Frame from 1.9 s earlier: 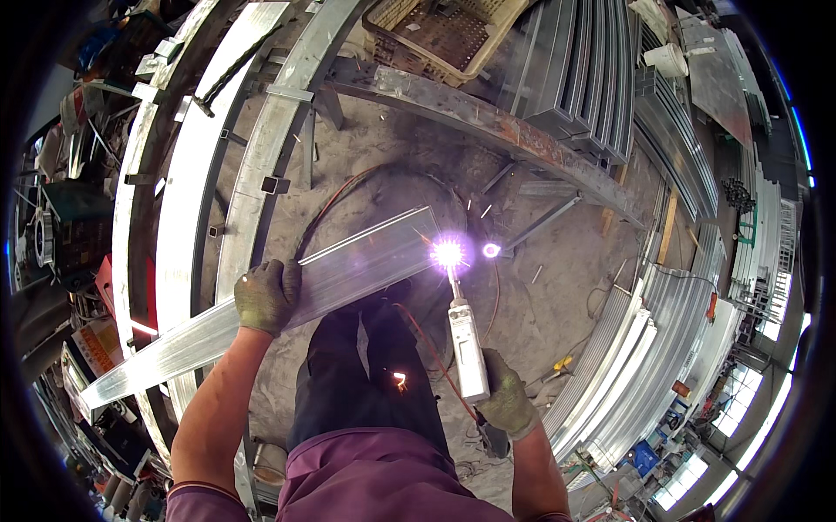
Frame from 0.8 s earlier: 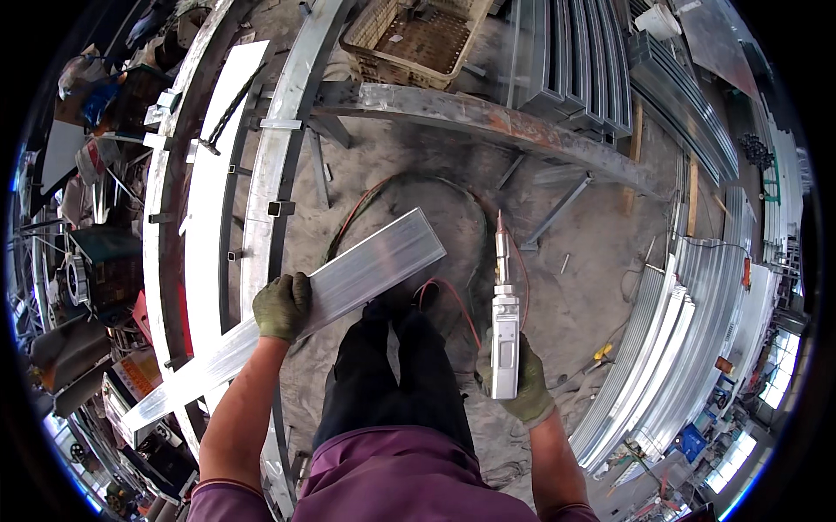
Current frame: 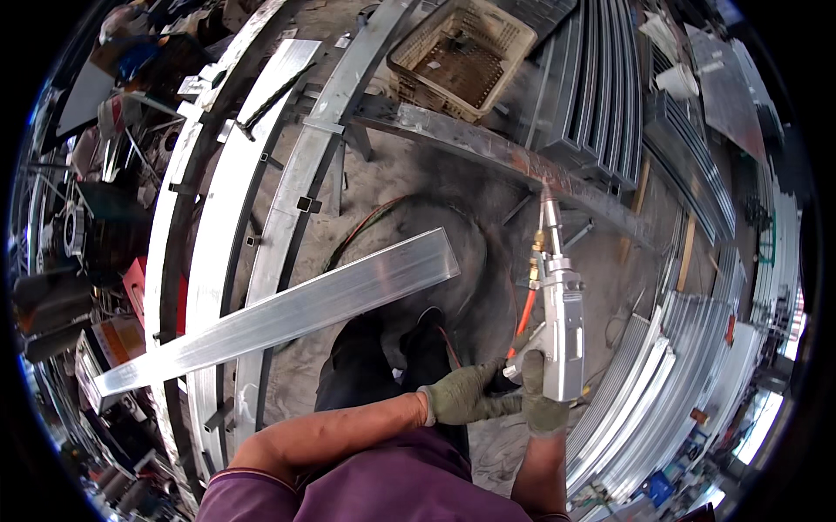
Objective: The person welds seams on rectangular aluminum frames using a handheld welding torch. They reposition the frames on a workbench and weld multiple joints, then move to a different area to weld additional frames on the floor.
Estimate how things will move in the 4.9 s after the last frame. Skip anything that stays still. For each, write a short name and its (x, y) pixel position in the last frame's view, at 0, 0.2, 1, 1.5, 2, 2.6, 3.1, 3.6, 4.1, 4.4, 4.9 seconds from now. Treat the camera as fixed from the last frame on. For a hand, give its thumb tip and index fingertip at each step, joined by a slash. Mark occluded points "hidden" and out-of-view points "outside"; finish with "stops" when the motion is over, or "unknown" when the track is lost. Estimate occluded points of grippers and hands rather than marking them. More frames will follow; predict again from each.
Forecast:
handheld welding torch: (563, 311) (528, 293) (509, 292) (505, 292) (504, 289) (504, 291) (505, 293) (506, 295) (507, 298) stops
left hand: (517, 414)/(511, 369) (533, 392)/(528, 377) (536, 386)/(532, 378) (534, 386)/(528, 380) (536, 385)/(530, 379) (534, 387)/(528, 376) (534, 389)/(527, 382) (533, 392)/(528, 381) stops
right hand: (523, 351)/(534, 327) (507, 335)/(513, 333) (490, 324)/(496, 313) (486, 323)/(492, 315) (485, 321)/(493, 315) (483, 322)/(492, 317) (484, 324)/(493, 318) (485, 328)/(494, 320) (487, 331)/(495, 322) stops

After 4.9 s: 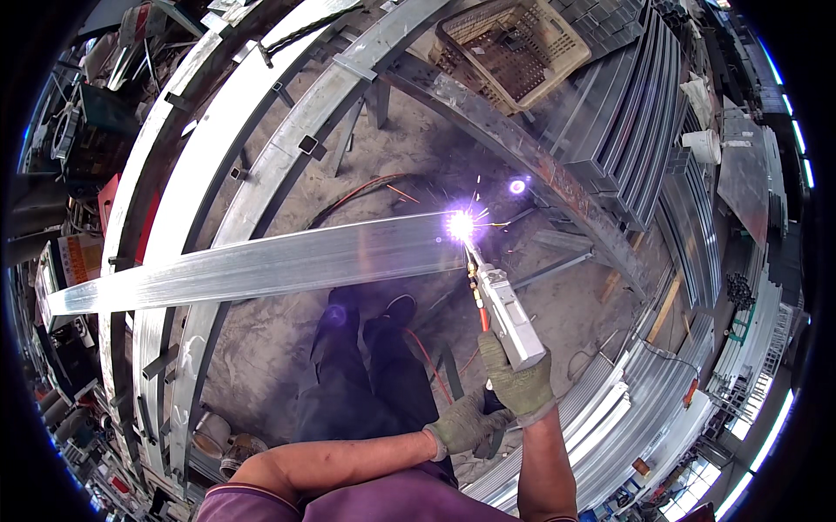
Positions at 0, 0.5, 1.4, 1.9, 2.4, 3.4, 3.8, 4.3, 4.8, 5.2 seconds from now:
handheld welding torch: (506, 311) (506, 313) (507, 320) (506, 323) (507, 327) (507, 333) (506, 335) (506, 339) stops
left hand: (510, 416)/(504, 403) (509, 419)/(504, 410) (510, 423)/(506, 414) (510, 425)/(506, 416) (511, 426)/(507, 417) (510, 430)/(506, 424) (509, 432)/(503, 424) stops
right hand: (480, 342)/(489, 334) (481, 344)/(490, 337) (480, 350)/(489, 343) (481, 352)/(491, 346) (482, 356)/(490, 348) (484, 362)/(492, 353) (484, 365)/(492, 356) (484, 368)/(493, 359) stops

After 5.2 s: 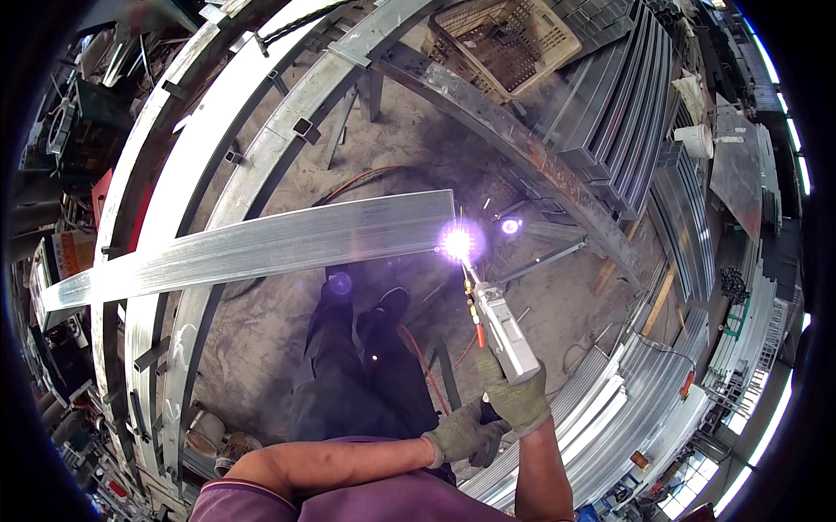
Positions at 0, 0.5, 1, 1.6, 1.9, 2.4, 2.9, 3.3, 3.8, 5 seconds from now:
handheld welding torch: (502, 326) (492, 340) (506, 332) (499, 329) (497, 329) (490, 333) (530, 349) (520, 361) (514, 353) (506, 351)
long rectangular aluminum frame: (248, 251) (248, 251) (248, 251) (248, 251) (248, 251) (248, 251) (248, 251) (232, 250) (217, 272) (241, 267)
left hand: (505, 424)/(501, 414) (502, 434)/(499, 433) (501, 429)/(495, 419) (500, 427)/(496, 418) (497, 426)/(494, 416) (496, 430)/(492, 419) (393, 355)/(385, 307) (272, 267)/(264, 207) (289, 284)/(291, 228) (285, 262)/(292, 234)
right hand: (479, 356)/(488, 346) (473, 362)/(481, 366) (483, 363)/(492, 349) (478, 360)/(486, 348) (474, 359)/(481, 347) (472, 362)/(480, 354) (499, 374)/(508, 365) (492, 385)/(502, 375) (482, 373)/(493, 354) (471, 366)/(485, 356)

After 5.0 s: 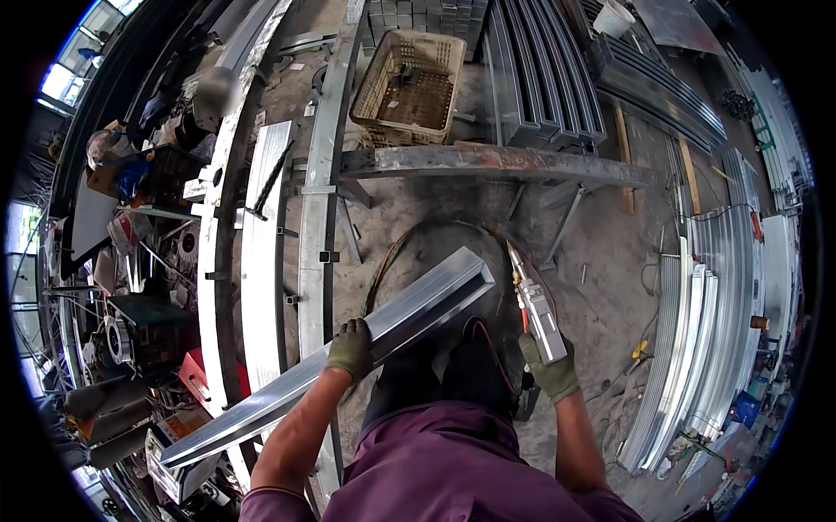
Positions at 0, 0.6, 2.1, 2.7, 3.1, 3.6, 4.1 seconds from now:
handheld welding torch: (539, 317) (545, 320) (553, 290) (541, 260) (538, 255) stops
long rectangular aluminum frame: (337, 365) (350, 355) (351, 327) (354, 322) stops
left hand: (365, 347)/(360, 326) (394, 344)/(365, 298) (392, 301)/(357, 280) (367, 286)/(352, 286) stops
right hand: (520, 342)/(528, 330) (526, 344)/(535, 330) (546, 316)/(547, 296) (541, 289)/(537, 274) (540, 283)/(536, 269) stops

